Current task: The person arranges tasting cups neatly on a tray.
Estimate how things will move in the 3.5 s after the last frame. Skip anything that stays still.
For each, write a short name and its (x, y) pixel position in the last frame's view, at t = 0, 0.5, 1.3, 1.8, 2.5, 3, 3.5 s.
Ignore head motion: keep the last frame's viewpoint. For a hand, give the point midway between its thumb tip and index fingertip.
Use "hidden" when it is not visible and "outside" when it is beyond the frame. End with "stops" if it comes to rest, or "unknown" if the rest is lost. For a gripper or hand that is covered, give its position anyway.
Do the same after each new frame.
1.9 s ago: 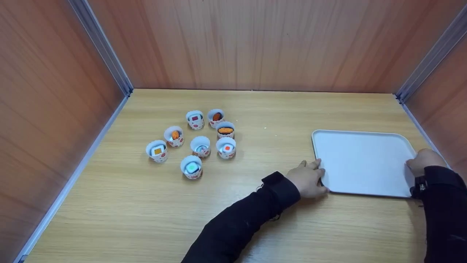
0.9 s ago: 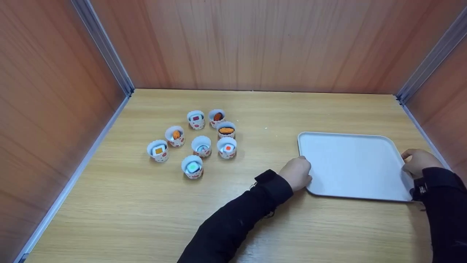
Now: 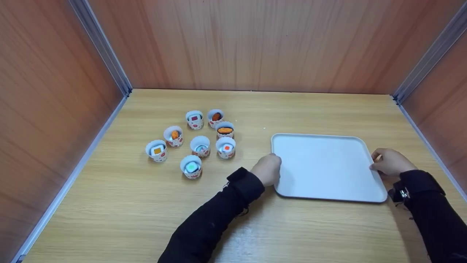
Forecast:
white rectangular tray: (325, 167) (310, 169) (297, 173) (294, 176) stops
left hand: (274, 172) (257, 162) (243, 170) (238, 172) (210, 153) (196, 164) (195, 163)
right hand: (368, 165) (354, 169) (341, 172) (338, 172) stops

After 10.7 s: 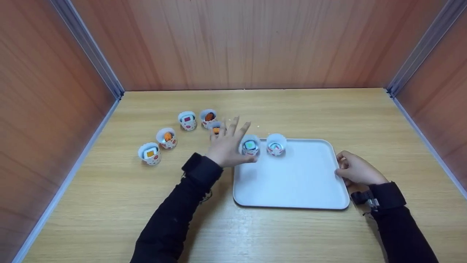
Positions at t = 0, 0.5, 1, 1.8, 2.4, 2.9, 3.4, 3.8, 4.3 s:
paper cup with red-dot sushi: hidden (227, 148) (226, 148) (229, 142) (246, 150) (256, 154) (270, 157) (273, 155) (301, 140)
left hand: (250, 140) (232, 146) (229, 146) (233, 140) (249, 149) (262, 154) (274, 156) (269, 153) (236, 163)
right hand: (333, 168) (332, 168) (332, 168) (331, 167) (325, 148) (293, 146) (267, 156) (268, 153) (292, 138)

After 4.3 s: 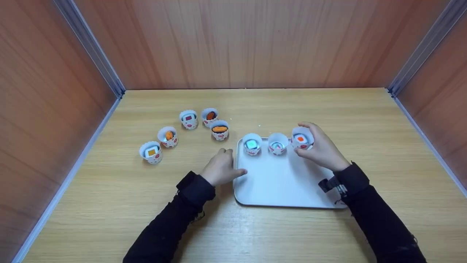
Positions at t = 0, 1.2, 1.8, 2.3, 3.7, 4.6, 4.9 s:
left hand: (237, 162) (234, 171) (234, 170) (234, 170) (165, 135) (153, 152) (157, 153)
right hand: (294, 137) (294, 146) (321, 148) (334, 162) stops

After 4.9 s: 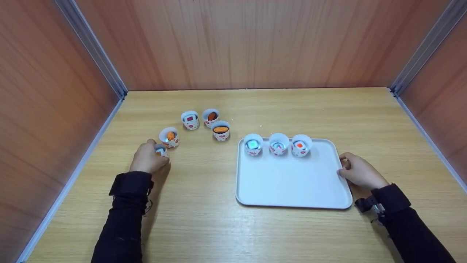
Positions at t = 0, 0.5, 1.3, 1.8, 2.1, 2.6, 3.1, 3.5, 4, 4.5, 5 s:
paper cup with yellow-square sushi: (159, 151) (185, 146) (244, 157) (265, 158) (271, 159) (274, 159) (278, 156) (310, 145) (331, 140) (323, 146) (324, 146)
left hand: (159, 153) (186, 144) (246, 156) (269, 159) (274, 159) (275, 160) (273, 150) (248, 150) (233, 163) (235, 171) (235, 169)
right hand: (334, 166) (334, 166) (331, 156) (299, 153) (279, 158) (266, 160) (272, 157) (303, 147) (325, 142) (320, 146) (320, 145)

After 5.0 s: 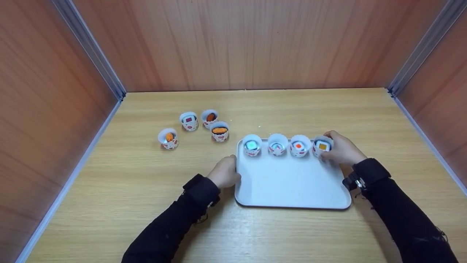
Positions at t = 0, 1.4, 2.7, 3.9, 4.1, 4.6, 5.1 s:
paper cup with small orange food piece: (168, 139) (168, 139) (171, 136) (224, 154) (238, 163) (252, 179) (253, 181)
left hand: (234, 170) (228, 154) (174, 138) (227, 152) (241, 163) (255, 179) (255, 182)
right hand: (318, 146) (332, 165) stops

